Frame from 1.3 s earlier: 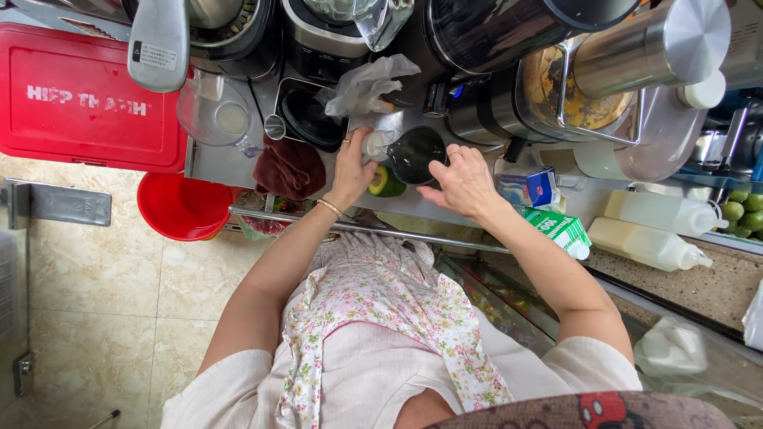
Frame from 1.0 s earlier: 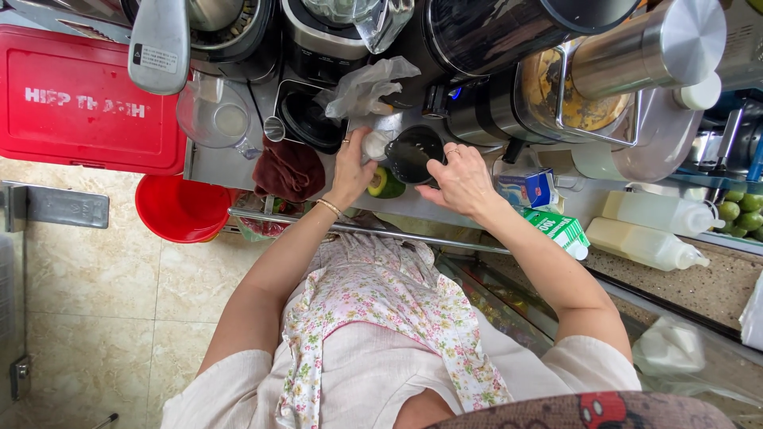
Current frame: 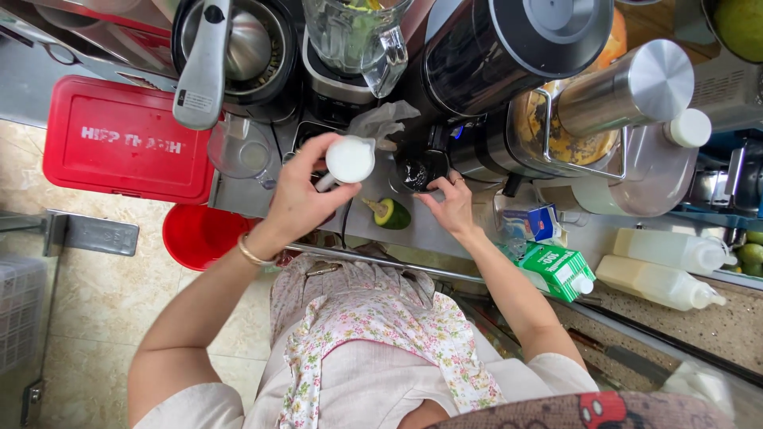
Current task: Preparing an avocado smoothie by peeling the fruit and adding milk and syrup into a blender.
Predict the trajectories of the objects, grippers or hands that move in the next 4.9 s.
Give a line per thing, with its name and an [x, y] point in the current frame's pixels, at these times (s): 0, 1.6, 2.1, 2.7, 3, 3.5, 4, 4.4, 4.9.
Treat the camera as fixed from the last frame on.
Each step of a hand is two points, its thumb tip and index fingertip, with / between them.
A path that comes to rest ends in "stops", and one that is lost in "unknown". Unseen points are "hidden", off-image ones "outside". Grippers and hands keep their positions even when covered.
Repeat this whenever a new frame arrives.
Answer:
small clear measuring cup: [349, 160] hidden [271, 161] [321, 121] [305, 119] [313, 134] stops
round black blender lid: [312, 138] [312, 138] [313, 155] [435, 215] [437, 199] [432, 208] stops
squeeze bottle of yellowish condensed milk: [653, 284] [653, 284] [653, 284] [653, 284] [653, 284] [653, 284] [653, 284] [661, 283] [633, 317]
left hand: [356, 185]/[342, 139] [312, 58]/[290, 34] [285, 171]/[250, 138] [328, 139]/[315, 100] [310, 135]/[298, 98] [313, 150]/[311, 109] [425, 200]/[433, 181] [527, 251]/[550, 239] [604, 323]/[624, 260]
right hand: [417, 197]/[432, 188] [386, 203]/[394, 192] [333, 189]/[333, 172] [428, 245]/[431, 235] [426, 230]/[427, 213] [410, 223]/[414, 209] [656, 275]/[698, 301] [656, 279]/[697, 302] [617, 347]/[704, 353]

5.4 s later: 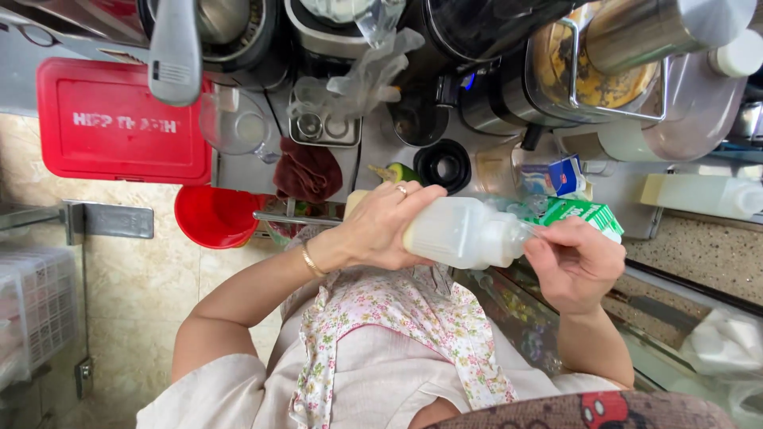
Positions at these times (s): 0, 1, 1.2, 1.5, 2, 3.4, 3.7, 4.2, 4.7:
squeeze bottle of yellowish condensed milk: [439, 229] outside outside outside outside outside outside outside outside
left hand: [431, 264]/[442, 194] outside outside outside outside outside outside outside outside
right hand: [533, 237]/[543, 234] outside outside outside outside outside outside outside outside

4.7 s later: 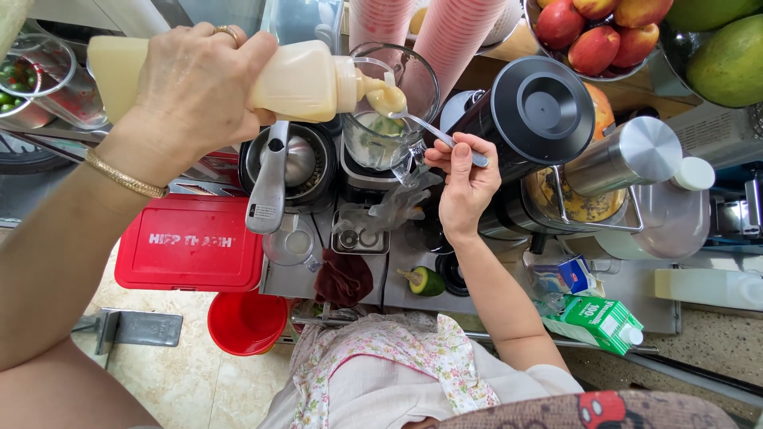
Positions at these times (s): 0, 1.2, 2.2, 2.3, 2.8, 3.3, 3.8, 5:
squeeze bottle of yellowish condensed milk: [232, 79] [396, 141] outside outside outside [717, 323] stops
squeeze bottle of clear syrup: [709, 286] [709, 286] [733, 279] [743, 276] outside [656, 275] [397, 263] [283, 143]
metal spoon: [427, 125] hidden hidden hidden hidden [402, 109] [402, 109] hidden
left hand: [269, 115]/[255, 60] [408, 204]/[379, 116] [698, 300]/[726, 253] [713, 297]/[740, 248] outside [626, 294]/[642, 230] [395, 308]/[385, 223] [300, 188]/[273, 104]
right hand: [463, 146]/[457, 138] [458, 189]/[515, 95] [704, 313]/outside [703, 309]/[762, 342] [728, 300]/outside [753, 320]/outside [490, 258]/[497, 240] [385, 24]/[357, 46]

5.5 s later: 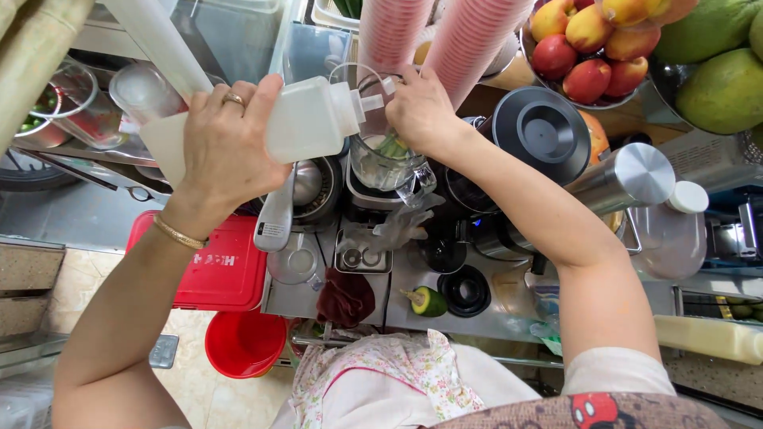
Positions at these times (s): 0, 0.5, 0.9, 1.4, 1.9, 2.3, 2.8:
squeeze bottle of clear syrup: [268, 127] [247, 124] [247, 117] [251, 119] [251, 119] [250, 115] [265, 118]
metal spoon: [392, 129] [421, 146] [424, 146] [427, 145] [432, 148] [433, 148] [422, 147]
left hand: [287, 139]/[275, 78] [267, 133]/[281, 80] [261, 134]/[289, 74] [277, 128]/[285, 73] [275, 129]/[298, 76] [274, 129]/[297, 76] [291, 128]/[295, 79]
right hand: [407, 125]/[408, 115] [448, 158]/[448, 158] [461, 165]/[459, 162] [463, 167]/[462, 163] [463, 166]/[462, 160] [468, 166]/[466, 161] [455, 173]/[455, 166]

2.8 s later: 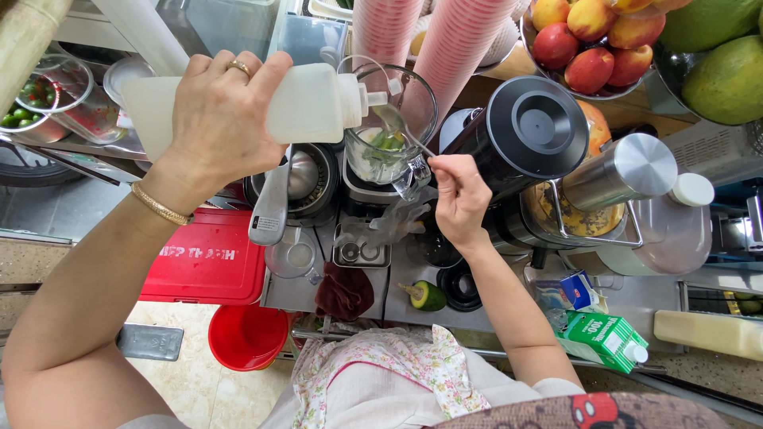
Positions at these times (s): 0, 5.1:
squeeze bottle of clear syrup: [250, 108] [700, 298]
left hand: [278, 118]/[279, 69] [255, 206]/[268, 181]

